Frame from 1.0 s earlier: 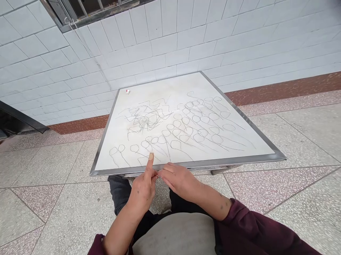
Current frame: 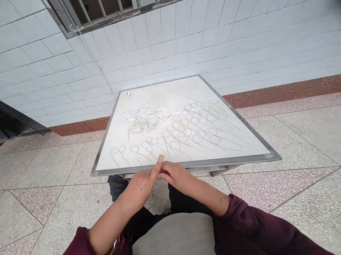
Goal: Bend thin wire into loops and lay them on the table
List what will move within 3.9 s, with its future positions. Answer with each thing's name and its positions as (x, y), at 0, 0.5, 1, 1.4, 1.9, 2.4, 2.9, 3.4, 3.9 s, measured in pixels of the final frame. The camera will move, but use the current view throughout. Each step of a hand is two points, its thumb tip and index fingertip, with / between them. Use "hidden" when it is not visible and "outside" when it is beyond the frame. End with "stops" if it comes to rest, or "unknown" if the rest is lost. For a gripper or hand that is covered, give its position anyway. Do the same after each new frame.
thin wire: (159, 175) (161, 173) (164, 170) (159, 172) (156, 171) (157, 175) (156, 177) (156, 178) (157, 185)
left hand: (145, 184)/(162, 160) (152, 177)/(172, 164) (154, 173)/(150, 157) (155, 170)/(142, 154) (150, 170)/(141, 156) (153, 173)/(147, 159) (153, 177)/(147, 162) (153, 179)/(147, 164) (152, 181)/(143, 164)
right hand: (159, 175)/(159, 175) (164, 169)/(162, 172) (168, 160)/(169, 164) (164, 163)/(165, 167) (160, 168)/(161, 169) (161, 168)/(159, 168) (161, 168)/(156, 169) (156, 170)/(151, 172) (156, 164)/(150, 165)

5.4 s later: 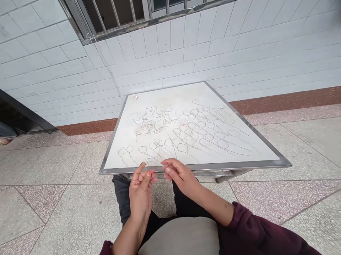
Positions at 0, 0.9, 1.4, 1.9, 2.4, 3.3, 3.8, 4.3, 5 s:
thin wire: (157, 173) (129, 146) (122, 139) stops
thin copper wire: hidden hidden hidden hidden hidden (144, 120) (145, 117) (144, 118) (140, 149)
right hand: (166, 169)/(162, 166) (177, 190)/(176, 195) unknown

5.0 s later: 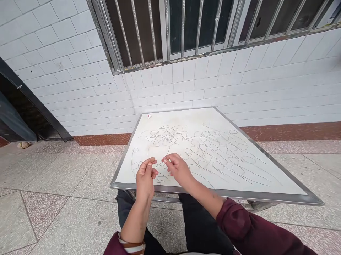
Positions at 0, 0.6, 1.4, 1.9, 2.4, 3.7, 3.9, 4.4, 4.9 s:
thin copper wire: (156, 164) (136, 166) (157, 177) (159, 181) (165, 175) (178, 185) (177, 181) (170, 178) (167, 187)
crooked dark wire: (172, 145) (170, 141) (193, 137) stops
left hand: (153, 162)/(154, 159) (132, 169)/(132, 161) (149, 178)/(147, 165) (153, 179)/(150, 167) (159, 176)/(156, 164) (180, 194)/(177, 180) (173, 188)/(168, 174) (161, 181)/(155, 169) (161, 182)/(155, 168)
right hand: (164, 161)/(162, 163) (171, 141)/(170, 141) (167, 172)/(161, 172) (169, 174)/(162, 175) (176, 175)/(169, 174) (180, 167)/(174, 166) (181, 167)/(176, 165) (180, 174)/(175, 169) (170, 180)/(168, 185)

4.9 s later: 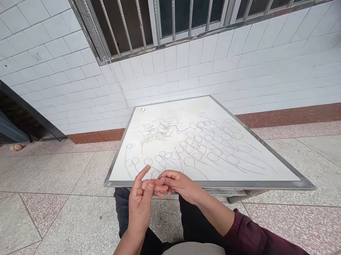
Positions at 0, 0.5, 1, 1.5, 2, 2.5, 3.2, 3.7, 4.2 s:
thin copper wire: (158, 186) (161, 182) (165, 192) (161, 194) (163, 194) (165, 194) (167, 189) (158, 198) (161, 201)
left hand: (151, 181)/(146, 167) (152, 184)/(145, 167) (156, 188)/(148, 169) (157, 195)/(158, 180) (161, 195)/(161, 177) (164, 196)/(162, 175) (155, 199)/(154, 174) (153, 198)/(157, 174) (156, 204)/(164, 180)
right hand: (161, 179)/(160, 182) (165, 179)/(166, 184) (161, 186)/(162, 193) (159, 196)/(160, 205) (167, 196)/(167, 196) (168, 191)/(167, 190) (177, 180)/(180, 177) (167, 199)/(162, 204) (164, 202)/(161, 205)

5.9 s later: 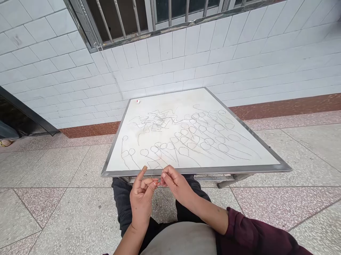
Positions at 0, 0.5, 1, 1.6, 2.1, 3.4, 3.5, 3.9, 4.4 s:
thin copper wire: (159, 181) (156, 179) (158, 180) (158, 183) (157, 184) (155, 181) (149, 182) (142, 185) (142, 172)
left hand: (155, 181)/(145, 167) (151, 178)/(144, 167) (153, 182)/(148, 169) (154, 183)/(148, 169) (154, 186)/(148, 170) (149, 184)/(142, 169) (143, 181)/(136, 169) (135, 180)/(129, 172) (135, 167)/(131, 162)
right hand: (162, 174)/(164, 180) (159, 172)/(160, 177) (158, 171)/(159, 176) (156, 175)/(156, 176) (156, 175)/(155, 177) (156, 172)/(153, 173) (155, 177)/(153, 177) (150, 194)/(150, 195) (150, 180)/(149, 183)

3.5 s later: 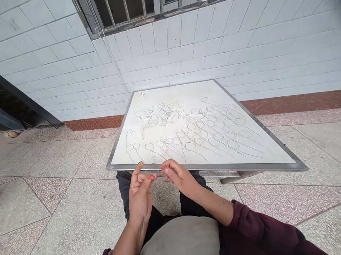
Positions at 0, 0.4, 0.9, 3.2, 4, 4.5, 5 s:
thin copper wire: (155, 176) (148, 179) (147, 166) (133, 134) stops
thin copper wire: hidden hidden hidden hidden (146, 125) (145, 125) (148, 152)
left hand: (149, 176)/(141, 163) (141, 174)/(134, 166) (140, 161)/(136, 156) (138, 186)/(137, 182) (144, 182)/(143, 178) (147, 182)/(145, 178) (145, 154)/(143, 147)
right hand: (162, 172)/(160, 171) (156, 188)/(156, 189) (156, 175)/(154, 177) unknown

